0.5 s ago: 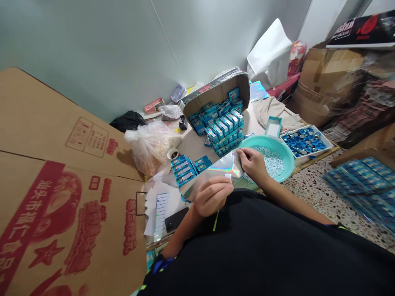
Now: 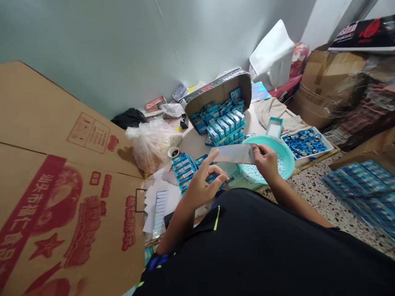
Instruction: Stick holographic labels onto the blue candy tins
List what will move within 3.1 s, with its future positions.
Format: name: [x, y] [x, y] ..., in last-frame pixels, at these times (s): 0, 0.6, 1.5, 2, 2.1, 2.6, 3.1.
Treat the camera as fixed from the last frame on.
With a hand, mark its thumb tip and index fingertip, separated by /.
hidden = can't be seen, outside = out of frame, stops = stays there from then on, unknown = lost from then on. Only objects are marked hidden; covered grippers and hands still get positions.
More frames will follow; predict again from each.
holographic label sheet: [233, 154] [260, 155] stops
holographic label strip: hidden [184, 165] [181, 156] [177, 154] [182, 155] [180, 156] [180, 152]
left hand: [224, 176]/[216, 150] [198, 169]/[173, 151] [176, 155]/[172, 151] [164, 155]/[169, 150] [176, 159]/[174, 150] [177, 156]/[180, 156] [175, 155]/[178, 152]
right hand: [255, 147]/[252, 151] [259, 157]/[264, 148] [183, 158]/[188, 160] [183, 151]/[182, 154] [184, 152]/[183, 155] [181, 157]/[183, 158] [183, 152]/[182, 149]

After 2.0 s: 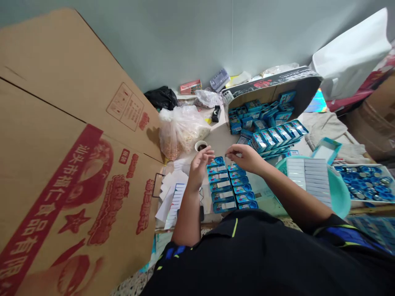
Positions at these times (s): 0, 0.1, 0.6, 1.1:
left hand: [208, 156]/[209, 147] [221, 164]/[215, 149] [218, 158]/[218, 157] [213, 155]/[214, 151]
right hand: [228, 155]/[225, 158] [227, 156]/[224, 158] [219, 159]/[222, 160] [224, 154]/[221, 149]

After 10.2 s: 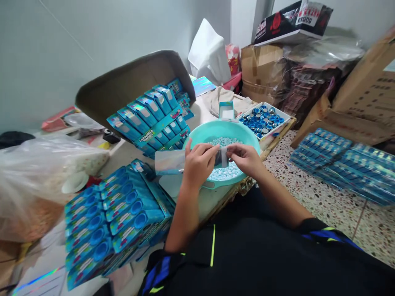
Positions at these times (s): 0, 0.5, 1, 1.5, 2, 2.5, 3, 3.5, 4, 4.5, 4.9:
holographic label sheet: [182, 160] [193, 155] [200, 175] stops
holographic label strip: hidden hidden [163, 208] [141, 217] [144, 225] [154, 220] [157, 205] [144, 215] [136, 237] [142, 231] [151, 226]
left hand: [214, 152]/[220, 148] [225, 175]/[226, 170] [149, 214]/[139, 219] [121, 234]/[115, 234] [124, 238]/[118, 234] [128, 238]/[136, 226] [127, 244]/[126, 229] [123, 248]/[113, 234] [119, 249]/[109, 236] [125, 245]/[116, 243] [135, 234]/[128, 225]
right hand: [228, 155]/[223, 153] [231, 151]/[230, 148] [226, 155]/[225, 141] [132, 236]/[129, 203] [145, 218]/[142, 214] [157, 211]/[156, 203] [145, 216]/[148, 209] [139, 212]/[143, 213] [127, 240]/[121, 249] [137, 231]/[132, 232] [149, 219]/[150, 215]

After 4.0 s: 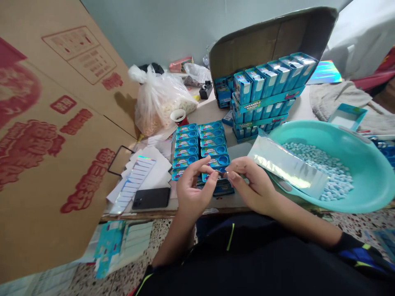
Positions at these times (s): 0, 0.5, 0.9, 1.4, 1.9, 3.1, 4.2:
holographic label sheet: [288, 168] [288, 168] [288, 168] [288, 168] [291, 158] [289, 141] [289, 157]
left hand: [215, 173]/[211, 159] [217, 174]/[211, 167] [218, 170]/[216, 161] [220, 170]/[216, 161] [219, 169]/[223, 168] [315, 162]/[332, 161] [242, 162]/[219, 144]
right hand: [231, 173]/[228, 176] [231, 171]/[229, 169] [233, 168]/[234, 165] [231, 167]/[235, 165] [286, 164]/[280, 157] [338, 161]/[327, 167] [271, 175]/[267, 152]

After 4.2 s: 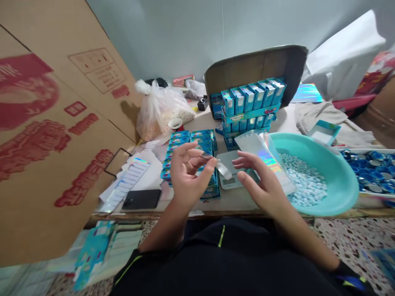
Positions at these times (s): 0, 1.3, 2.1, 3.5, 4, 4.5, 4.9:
holographic label strip: [220, 167] [207, 162] [204, 160] stops
left hand: [215, 161]/[197, 146] [201, 160]/[197, 160] [277, 174]/[287, 175] unknown
right hand: [239, 174]/[238, 155] [214, 158]/[211, 155] [277, 178]/[288, 163] [285, 185]/[280, 182] [284, 184]/[279, 179] unknown

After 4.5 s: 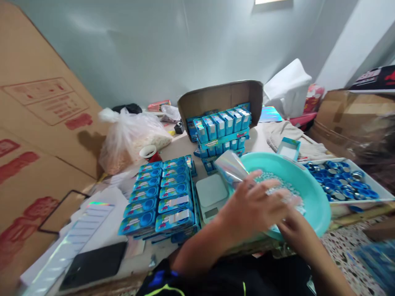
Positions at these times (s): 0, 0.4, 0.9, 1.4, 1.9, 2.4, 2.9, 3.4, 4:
holographic label sheet: [248, 185] [247, 184] [252, 178] [261, 177] stops
holographic label strip: hidden hidden hidden [248, 207] [223, 244] [172, 188] [173, 187] [172, 189] [183, 190]

